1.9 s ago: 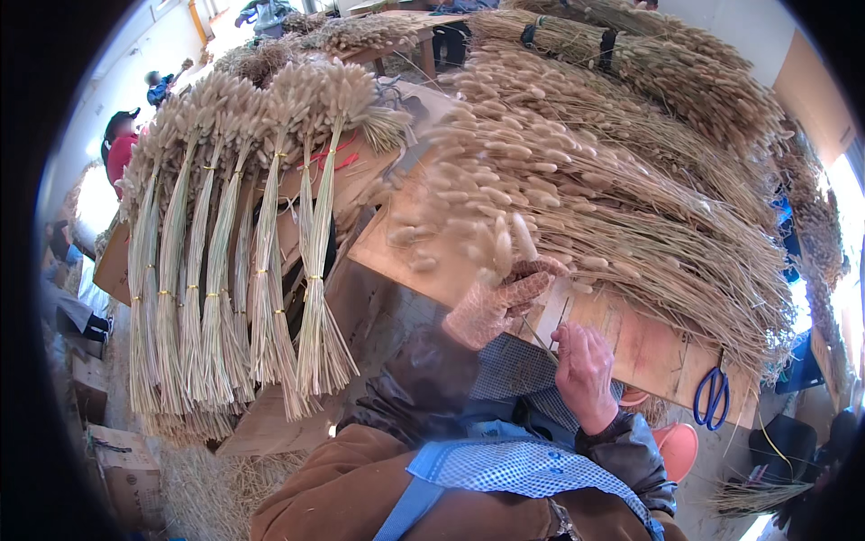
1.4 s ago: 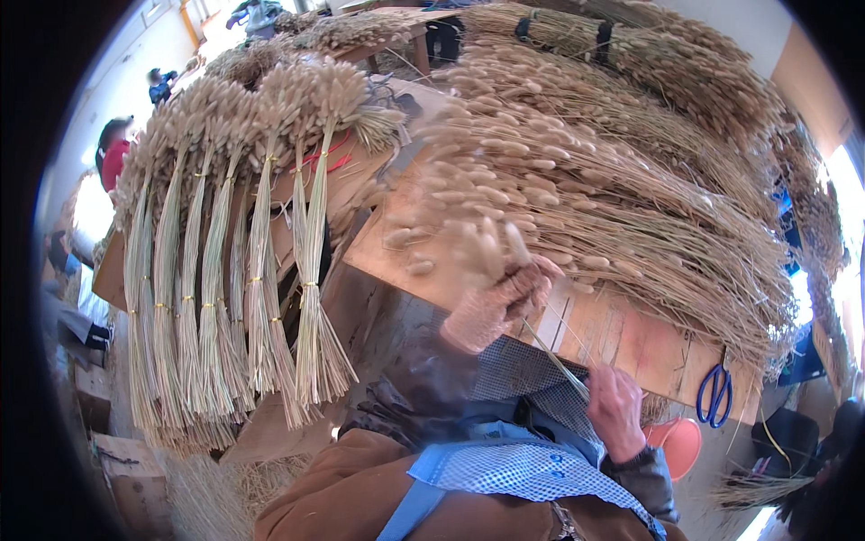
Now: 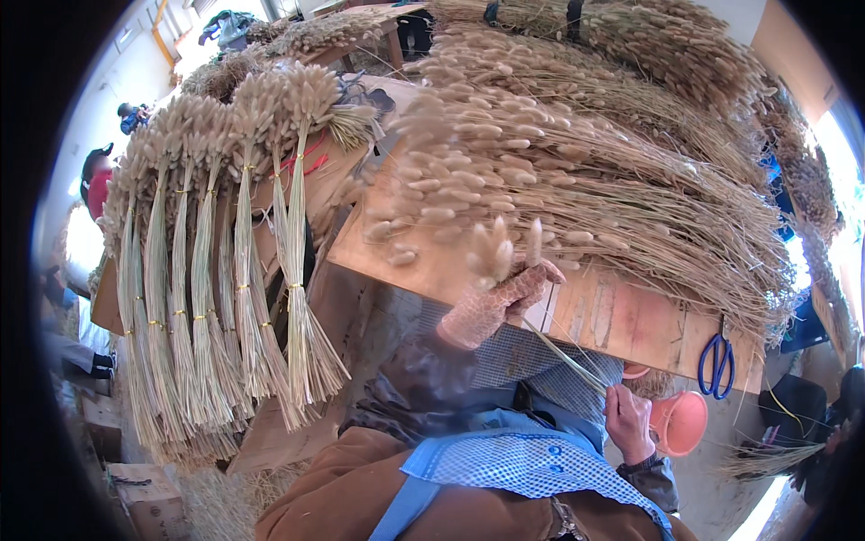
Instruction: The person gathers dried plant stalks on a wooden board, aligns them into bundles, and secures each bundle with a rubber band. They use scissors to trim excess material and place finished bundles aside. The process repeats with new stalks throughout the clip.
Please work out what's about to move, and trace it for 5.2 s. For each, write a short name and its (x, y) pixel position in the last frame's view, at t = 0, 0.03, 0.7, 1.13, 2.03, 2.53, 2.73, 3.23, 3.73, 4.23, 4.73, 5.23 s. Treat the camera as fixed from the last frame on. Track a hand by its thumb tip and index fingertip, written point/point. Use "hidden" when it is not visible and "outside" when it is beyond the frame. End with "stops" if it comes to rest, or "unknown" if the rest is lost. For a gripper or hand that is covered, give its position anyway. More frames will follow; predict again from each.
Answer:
small bunch of bunny tail grass: (514, 308) (513, 308) (505, 296) (499, 287) (466, 300) (471, 295) (468, 294) (465, 299) (454, 295) (479, 304) (470, 297) (463, 295)
thin dried stem: hidden hidden hidden hidden hidden (658, 366) (636, 372) (640, 386) (635, 366) (612, 386) hidden hidden
left hand: (537, 280)/(553, 280) (538, 277)/(554, 280) (504, 238)/(519, 246) (498, 246)/(509, 255) (458, 243)/(474, 243) (463, 235)/(476, 225) (468, 236)/(478, 226) (458, 234)/(472, 234) (447, 233)/(464, 244) (469, 240)/(487, 245) (459, 233)/(477, 240) (447, 231)/(459, 233)
right hand: (609, 394)/(610, 398) (608, 394)/(610, 398) (635, 432)/(641, 434) (663, 138)/(665, 136) (650, 71)/(639, 49) (664, 386)/(666, 371) (635, 381)/(637, 370) (617, 382)/(617, 368) (642, 363)/(628, 370) (618, 385)/(614, 398) (647, 461)/(650, 462) (655, 166)/(656, 159)

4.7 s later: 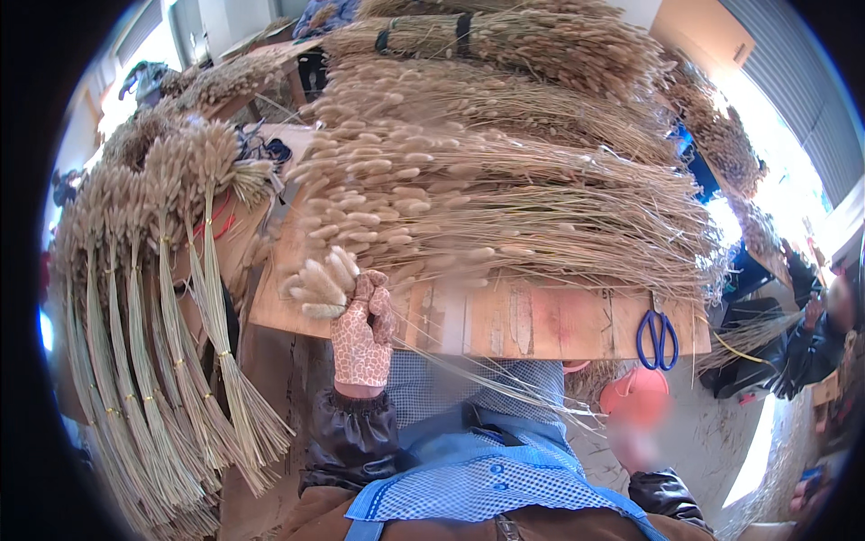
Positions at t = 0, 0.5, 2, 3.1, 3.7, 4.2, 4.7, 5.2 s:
small bunch of bunny tail grass: (385, 335) (380, 334) (378, 336) (390, 349) (394, 353) (392, 351) stops
loose sheaf of dried bunny tail grass: (507, 196) (507, 196) (518, 174) (492, 183) (487, 191) (495, 205) (515, 181) (525, 186)
left hand: (362, 275)/(381, 278) (352, 274)/(365, 273) (358, 283)/(371, 287) (367, 300)/(381, 304) (382, 318)/(392, 324) (377, 310)/(391, 318) (369, 305)/(383, 314) (371, 306)/(383, 301)
right hand: (616, 443)/(620, 443) (551, 166)/(551, 159) (590, 173)/(586, 154) (615, 181)/(615, 181) (540, 151)/(559, 155) (558, 178)/(556, 169) (574, 161)/(570, 139) (598, 181)/(592, 147)

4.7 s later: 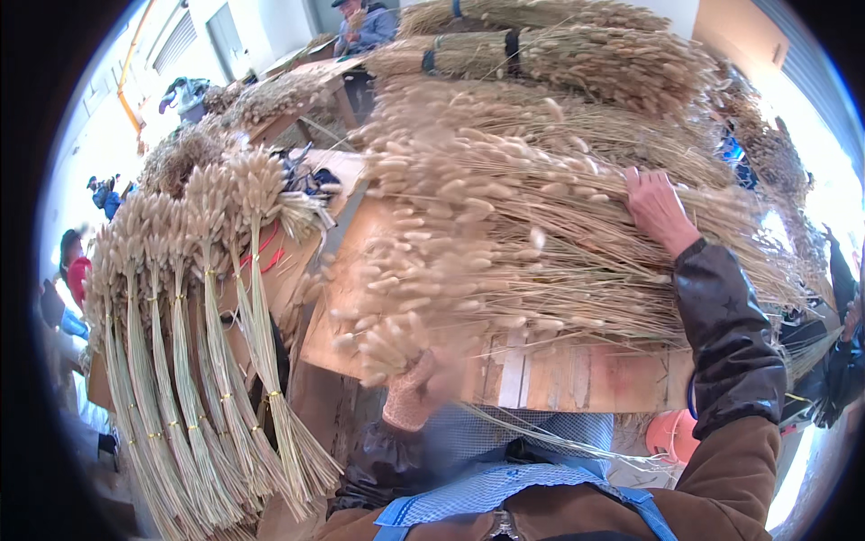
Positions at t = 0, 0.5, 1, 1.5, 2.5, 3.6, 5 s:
small bunch of bunny tail grass: (443, 395) (446, 392) (443, 403) (437, 405) (439, 414) (423, 413) (398, 404)
loose sheaf of dried bunny tail grass: (574, 214) (585, 220) (585, 221) (583, 269) (575, 256) stops
thin dried stem: hidden hidden hidden hidden (711, 172) (682, 447) (690, 448)
left hand: (425, 351)/(439, 359) (427, 353)/(440, 349) (421, 361)/(437, 367) (414, 365)/(431, 371) (421, 368)/(444, 372) (378, 371)/(401, 333) (344, 350)/(363, 325)
right hand: (637, 197)/(633, 173) (662, 221)/(656, 185) (667, 258)/(659, 220) (680, 300)/(694, 275) (714, 205)/(703, 193) (687, 452)/(683, 451) (697, 452)/(694, 450)

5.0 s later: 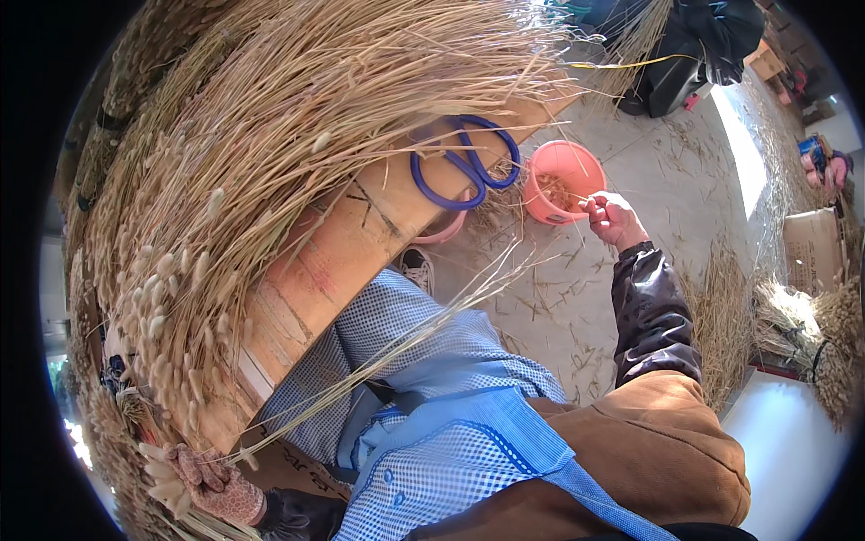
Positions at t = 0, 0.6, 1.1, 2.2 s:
left hand: (181, 467)/(170, 444) (195, 470)/(191, 451) (209, 437)/(213, 424) (218, 434)/(222, 421)
right hand: (592, 197)/(586, 197) (581, 168)/(572, 173) (219, 368)/(206, 363) (195, 395)/(176, 382)

